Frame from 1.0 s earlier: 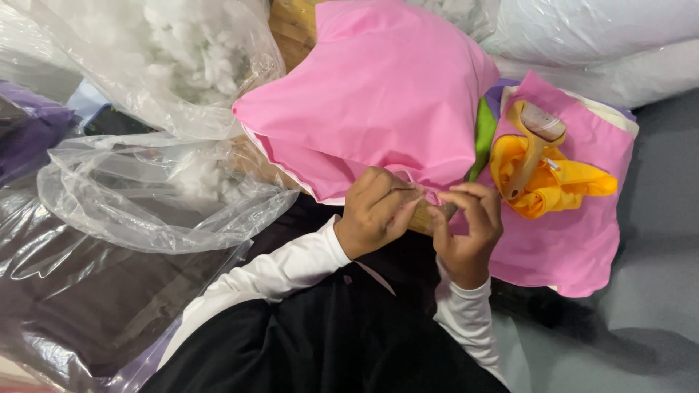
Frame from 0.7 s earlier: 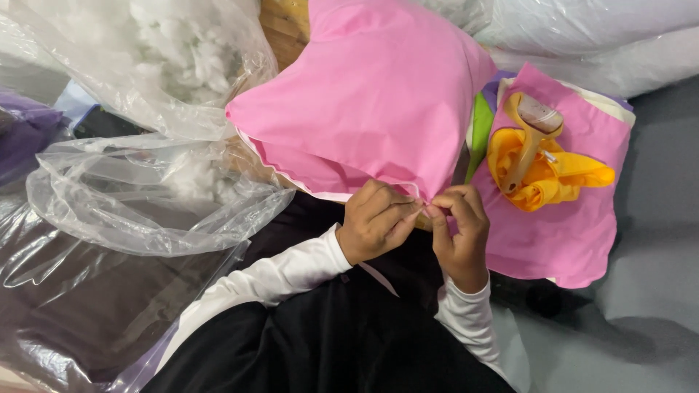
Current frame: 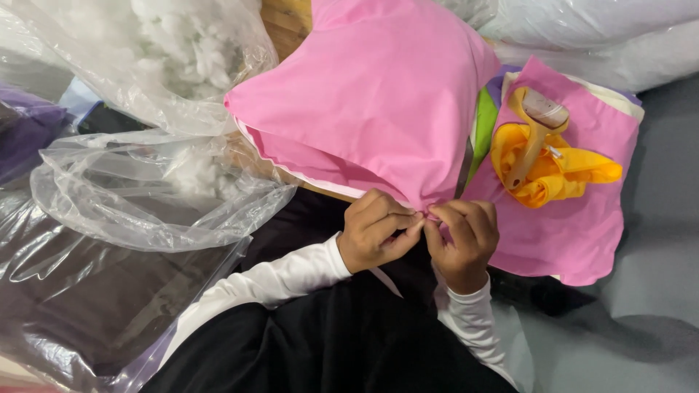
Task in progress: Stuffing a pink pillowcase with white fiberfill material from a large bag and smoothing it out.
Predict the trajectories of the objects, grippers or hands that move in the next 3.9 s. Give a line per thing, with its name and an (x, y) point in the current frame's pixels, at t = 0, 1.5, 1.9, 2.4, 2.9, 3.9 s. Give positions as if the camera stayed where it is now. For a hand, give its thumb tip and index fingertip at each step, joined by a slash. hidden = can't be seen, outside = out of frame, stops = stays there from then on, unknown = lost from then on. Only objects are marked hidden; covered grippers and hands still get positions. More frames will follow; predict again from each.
stuffed pink pillow: (366, 100) (391, 131) (438, 77) (468, 84) (444, 132) (383, 117)
left hand: (420, 214)/(415, 222) (355, 90)/(323, 61) (375, 83)/(345, 31) (394, 90)/(377, 42) (363, 71)/(384, 30) (388, 115)/(396, 82)
right hand: (425, 207)/(432, 211) (431, 111)/(461, 89) (527, 123)/(571, 99) (588, 112)/(609, 126) (664, 133)/outside (396, 111)/(404, 80)

